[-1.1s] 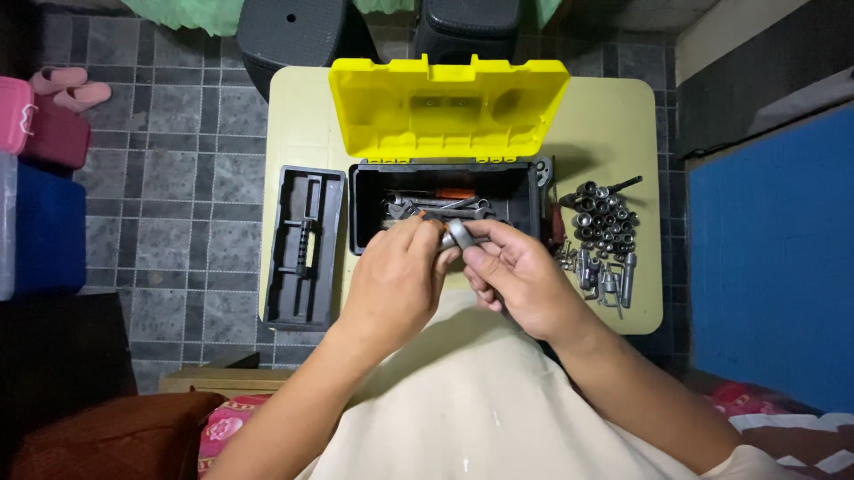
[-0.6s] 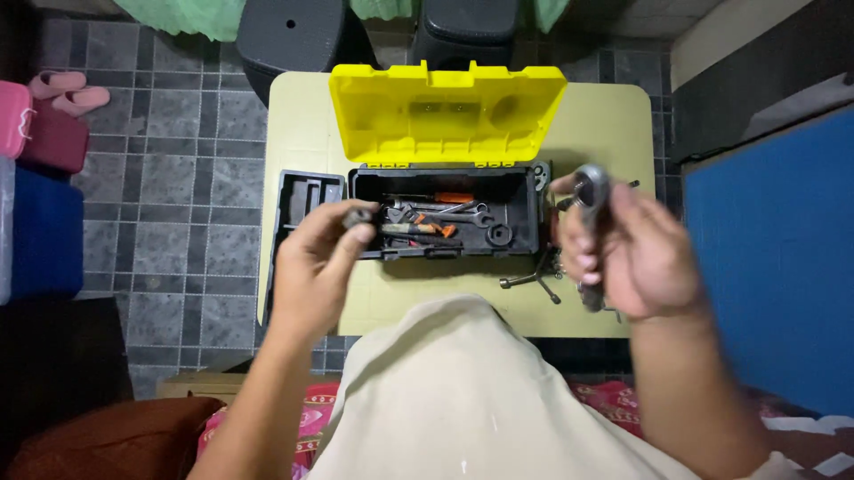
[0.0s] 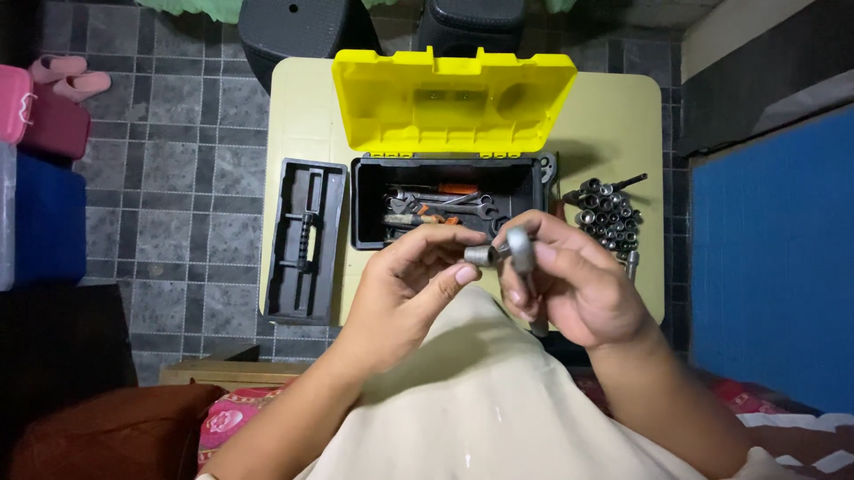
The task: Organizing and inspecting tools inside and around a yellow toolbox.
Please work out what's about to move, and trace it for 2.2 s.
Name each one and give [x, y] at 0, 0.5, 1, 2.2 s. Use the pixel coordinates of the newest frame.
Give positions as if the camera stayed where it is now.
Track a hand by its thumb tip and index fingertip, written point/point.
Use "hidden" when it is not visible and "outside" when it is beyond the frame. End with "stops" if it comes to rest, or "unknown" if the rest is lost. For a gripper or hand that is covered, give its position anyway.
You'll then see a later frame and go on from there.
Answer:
metal ratchet wrench: [524, 267] [497, 251] [485, 256] [480, 243]
small metal socket: [478, 255] [468, 249] [461, 254] [457, 245]
left hand: [470, 271]/[477, 241] [460, 266]/[464, 240] [453, 260]/[464, 250] [454, 256]/[458, 243]
right hand: [545, 246]/[506, 243] [512, 252]/[498, 228] [500, 262]/[483, 240] [486, 250]/[464, 231]

